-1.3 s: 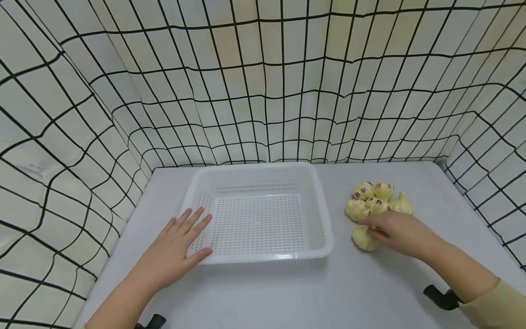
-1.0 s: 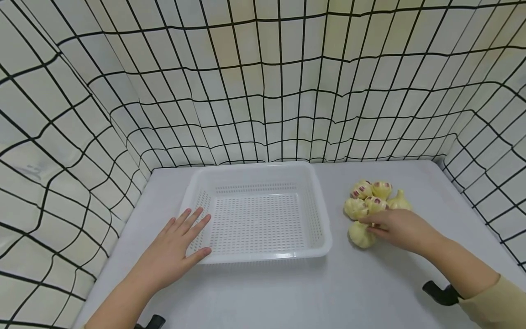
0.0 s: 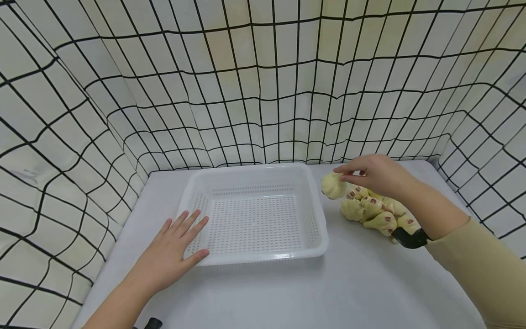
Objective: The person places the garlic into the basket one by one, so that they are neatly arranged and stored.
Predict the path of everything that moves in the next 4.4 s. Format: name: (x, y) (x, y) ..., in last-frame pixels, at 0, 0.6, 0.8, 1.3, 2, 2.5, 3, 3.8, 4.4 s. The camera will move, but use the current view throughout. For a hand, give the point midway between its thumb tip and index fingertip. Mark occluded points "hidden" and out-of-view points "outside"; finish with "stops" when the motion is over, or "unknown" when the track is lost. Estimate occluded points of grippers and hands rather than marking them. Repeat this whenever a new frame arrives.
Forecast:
pale yellow garlic bulb: (333, 186) (298, 183) (293, 185) (290, 192) stops
right hand: (327, 178) (292, 175) (284, 178) (276, 187) (280, 187) (278, 181) (290, 173) (339, 200) (341, 202)

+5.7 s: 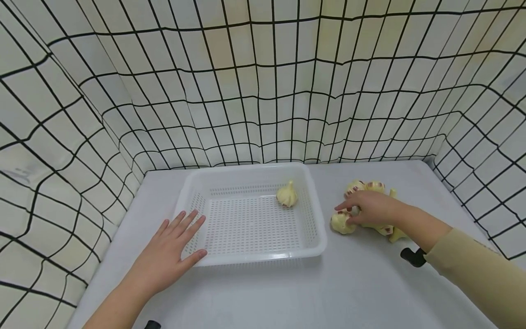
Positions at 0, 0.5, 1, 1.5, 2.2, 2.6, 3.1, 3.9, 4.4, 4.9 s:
right hand: (329, 216) (327, 219) (328, 216) (328, 219) (328, 219) (328, 216) (331, 213) (334, 214) (335, 213) (336, 207)

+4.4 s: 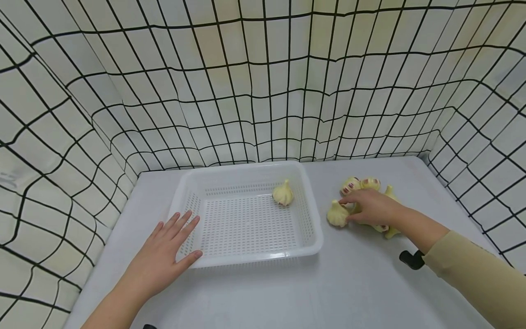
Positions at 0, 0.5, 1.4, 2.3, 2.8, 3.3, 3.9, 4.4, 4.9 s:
pale yellow garlic bulb: (338, 215) (337, 217) (338, 216) (335, 203) (327, 184) (306, 176) (274, 186) (263, 193) (263, 194)
right hand: (331, 211) (331, 205) (318, 207) (323, 194) (316, 175) (295, 167) (262, 177) (250, 184) (251, 186)

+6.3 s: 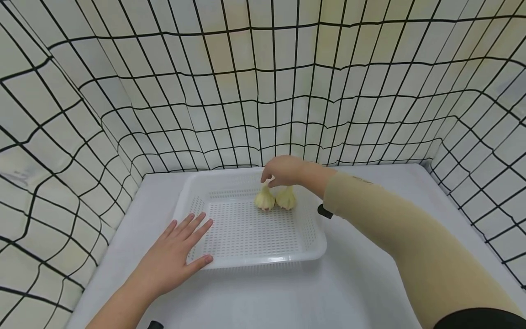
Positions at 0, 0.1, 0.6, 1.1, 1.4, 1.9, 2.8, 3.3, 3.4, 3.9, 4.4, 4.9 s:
pale yellow garlic bulb: (400, 233) (400, 233) (400, 233) (400, 233) (400, 233) (400, 233) (400, 233) (401, 228) (401, 228) (405, 230) (411, 217) (390, 220)
right hand: (256, 186) (258, 184) (275, 175) (316, 184) (343, 190) (371, 192) (393, 217) (387, 226) (386, 227) (390, 230) (399, 216) (377, 218)

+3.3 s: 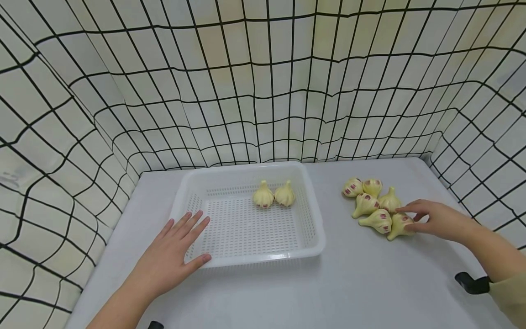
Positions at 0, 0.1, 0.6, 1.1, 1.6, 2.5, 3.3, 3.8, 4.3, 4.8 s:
pale yellow garlic bulb: (401, 225) (401, 225) (405, 226) (411, 212) (389, 215) (342, 240) (349, 236) stops
right hand: (387, 221) (385, 222) (390, 225) (399, 211) (377, 214) (330, 235) (341, 231) (340, 230) (343, 225) (337, 221)

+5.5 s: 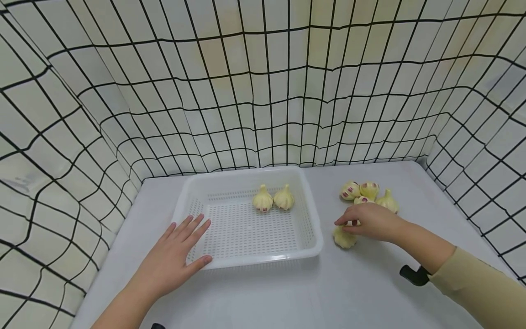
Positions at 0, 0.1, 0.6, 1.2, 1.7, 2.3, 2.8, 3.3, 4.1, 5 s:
pale yellow garlic bulb: (345, 237) (345, 236) (344, 212) (317, 182) (269, 180) (246, 193) (240, 200) stops
right hand: (329, 228) (330, 227) (336, 202) (310, 171) (259, 168) (231, 183) (227, 189) (231, 190) (229, 189) (257, 168)

